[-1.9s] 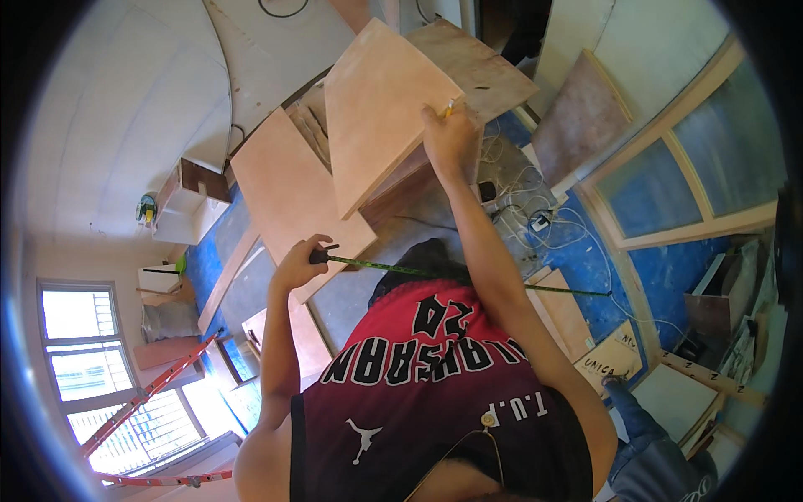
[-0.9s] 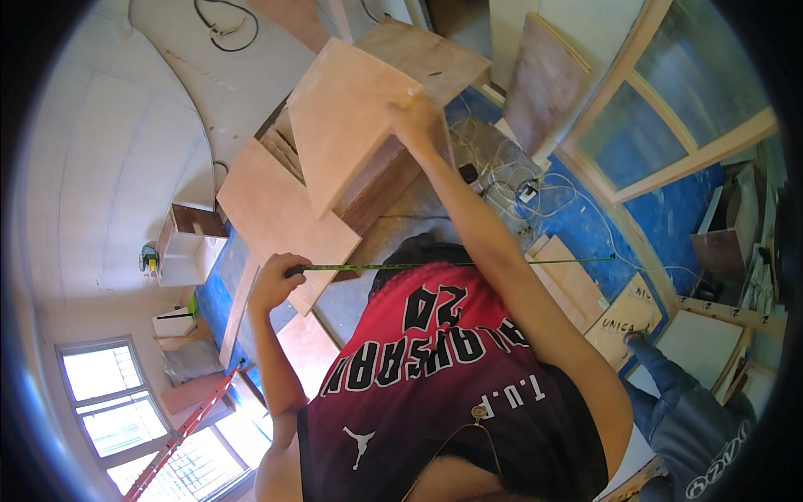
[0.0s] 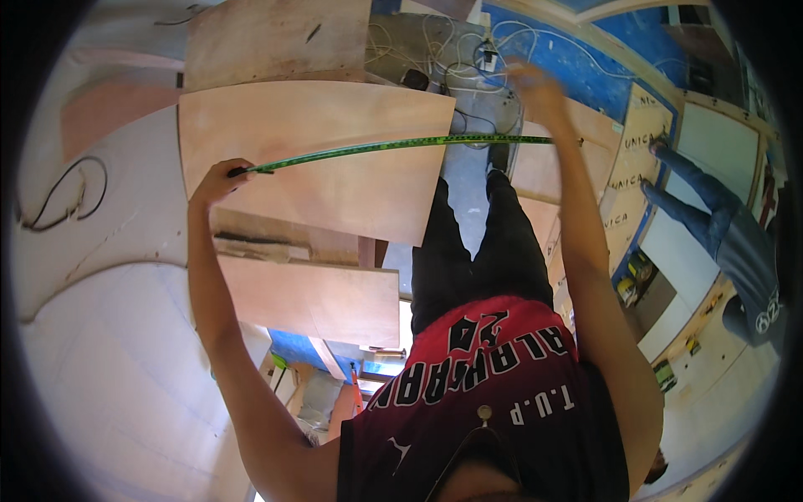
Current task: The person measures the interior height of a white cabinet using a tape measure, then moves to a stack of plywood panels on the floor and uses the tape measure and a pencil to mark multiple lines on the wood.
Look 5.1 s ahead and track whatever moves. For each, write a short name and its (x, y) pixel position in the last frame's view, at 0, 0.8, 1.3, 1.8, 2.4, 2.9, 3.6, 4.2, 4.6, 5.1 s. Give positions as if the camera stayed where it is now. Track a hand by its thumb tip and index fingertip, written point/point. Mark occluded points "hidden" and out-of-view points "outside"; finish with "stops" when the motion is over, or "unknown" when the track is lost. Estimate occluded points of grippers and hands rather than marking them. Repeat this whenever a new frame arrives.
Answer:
black tape measure with green blade: (236, 172) (357, 108) (338, 87) (334, 82) stops
yellow pencil: hidden (456, 130) (494, 117) (496, 116) (495, 120) (478, 95) (444, 110) stops
left hand: (253, 173)/(252, 173) (374, 112)/(364, 110) (354, 82)/(345, 82) (353, 79)/(340, 79) (356, 79)/(343, 81) (353, 81)/(340, 82) (356, 79)/(340, 80) (357, 81)/(340, 81) (363, 84)/(341, 80) (363, 82)/(337, 79)
right hand: (510, 73)/(507, 67) (426, 126)/(430, 123) (466, 107)/(474, 105) (469, 105)/(472, 103) (474, 105)/(476, 103) (499, 80)/(462, 85) (428, 100)/(432, 94) stops

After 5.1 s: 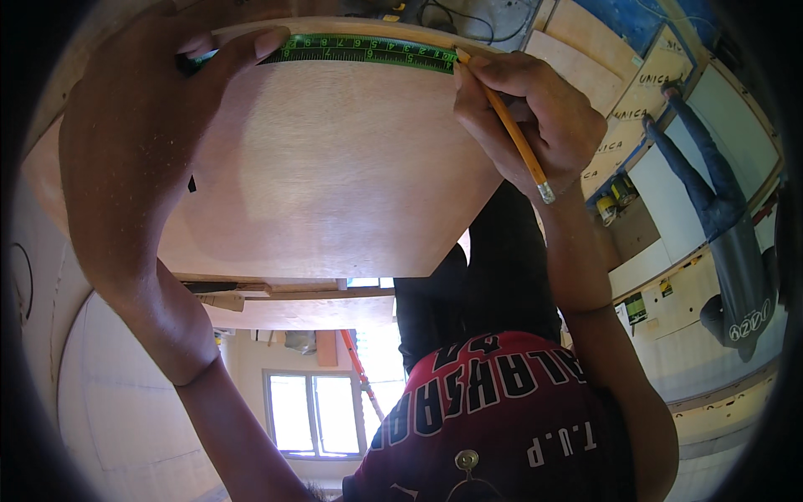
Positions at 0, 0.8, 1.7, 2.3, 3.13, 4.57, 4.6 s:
black tape measure with green blade: (191, 61) (201, 70) (176, 119) (174, 126) (175, 121) (171, 127) (172, 126)
yellow pencil: (506, 123) (518, 121) (523, 120) (543, 127) (518, 126) stops
left hand: (262, 49)/(194, 61) (239, 67)/(237, 22) (433, 40)/(418, 40) (435, 36)/(425, 37) (443, 33)/(428, 30) (418, 36)/(409, 33) (416, 39)/(407, 34)
right hand: (453, 80)/(474, 69) (459, 80)/(486, 72) (457, 85)/(484, 80) (485, 82)/(506, 76) (470, 85)/(490, 67) (469, 77)/(486, 74) (469, 77)/(486, 74)

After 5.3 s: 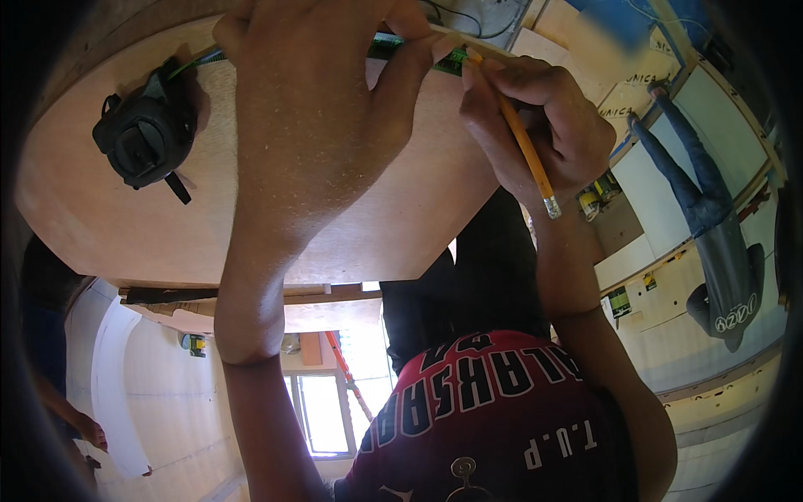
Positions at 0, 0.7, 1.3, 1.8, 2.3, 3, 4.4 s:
black tape measure with green blade: (147, 133) (143, 152) (128, 148) (129, 146) (151, 160) (208, 203) (302, 358)
yellow pencil: (517, 129) (528, 147) (538, 126) (549, 129) (565, 157) (588, 189) hidden
left hand: (424, 34)/(413, 31) (412, 86)/(392, 80) (439, 81)/(421, 75) (454, 80)/(432, 74) (401, 95)/(388, 86) (253, 189)/(209, 159) (296, 364)/(307, 346)
right hand: (469, 85)/(492, 79) (473, 102)/(506, 80) (475, 75)/(510, 62) (487, 79)/(523, 67) (509, 106)/(541, 96) (553, 156)/(560, 141) (549, 312)/(550, 248)

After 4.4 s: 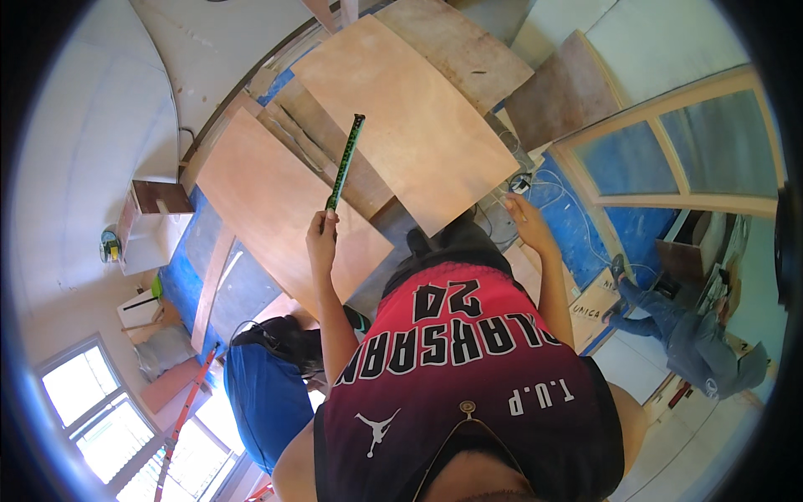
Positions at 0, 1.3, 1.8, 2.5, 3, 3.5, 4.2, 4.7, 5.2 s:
black tape measure with green blade: (327, 220) (334, 40) (408, 49) (416, 68) (423, 85) (439, 77) stops
yellow pencil: hidden hidden (445, 58) (462, 38) hidden hidden (444, 67) (452, 76) (450, 75)
left hand: (330, 211)/(336, 221) (336, 48)/(333, 47) (358, 16)/(356, 12) (355, 18)/(348, 25) (416, 76)/(421, 81) (365, 32)/(361, 26) (368, 12)/(365, 14) (373, 15)/(369, 11) (418, 53)/(419, 52)
right hand: (508, 202)/(509, 193) (418, 75)/(418, 77) (428, 58)/(428, 59) (451, 25)/(461, 22) (417, 90)/(422, 71) (434, 82)/(437, 64) (429, 76)/(432, 57) (436, 86)/(442, 67) (434, 86)/(439, 66)

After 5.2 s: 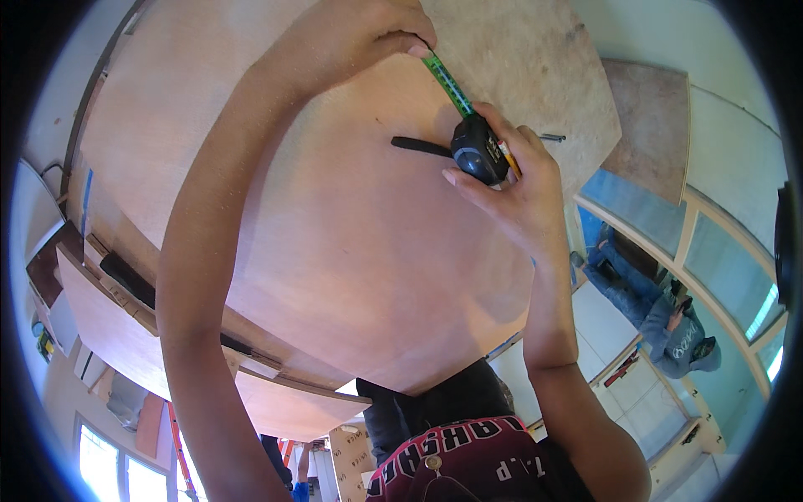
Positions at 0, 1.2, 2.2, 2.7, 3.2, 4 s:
black tape measure with green blade: (478, 149) (478, 152) (458, 155) (483, 152) (502, 153) (493, 143)
yellow pencil: (509, 159) (506, 163) (442, 145) (406, 153) (437, 142) (422, 130)
right hand: (456, 175)/(480, 107) (453, 178)/(481, 108) (432, 115)/(443, 106) (402, 120)/(422, 113) (430, 99)/(444, 107) (421, 89)/(435, 102)

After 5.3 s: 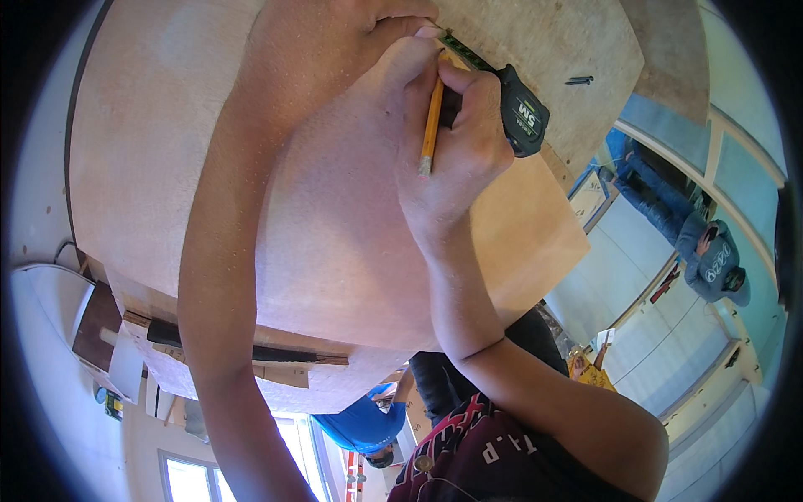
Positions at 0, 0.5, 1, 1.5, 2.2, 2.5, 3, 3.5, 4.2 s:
black tape measure with green blade: (521, 113) (514, 105) (507, 209) (529, 350) (487, 427) (441, 434) (422, 429) outside (451, 465)
yellow pencil: (433, 115) (503, 243) (520, 230) (534, 345) (511, 432) (503, 456) hidden hidden hidden
left hand: (426, 25)/(427, 9) (414, 26)/(425, 13) (357, 125)/(354, 109) (472, 377)/(475, 371) (439, 456)/(442, 410) (418, 455)/(419, 427) (414, 433)/(413, 427) outside (445, 472)/(445, 462)
right hand: (422, 65)/(441, 77) (475, 143)/(511, 120) (474, 231)/(515, 163) (512, 352)/(518, 336) (489, 450)/(481, 440) (477, 467)/(467, 478) (499, 415)/(490, 409) (453, 375)/(446, 371) (471, 338)/(463, 334)

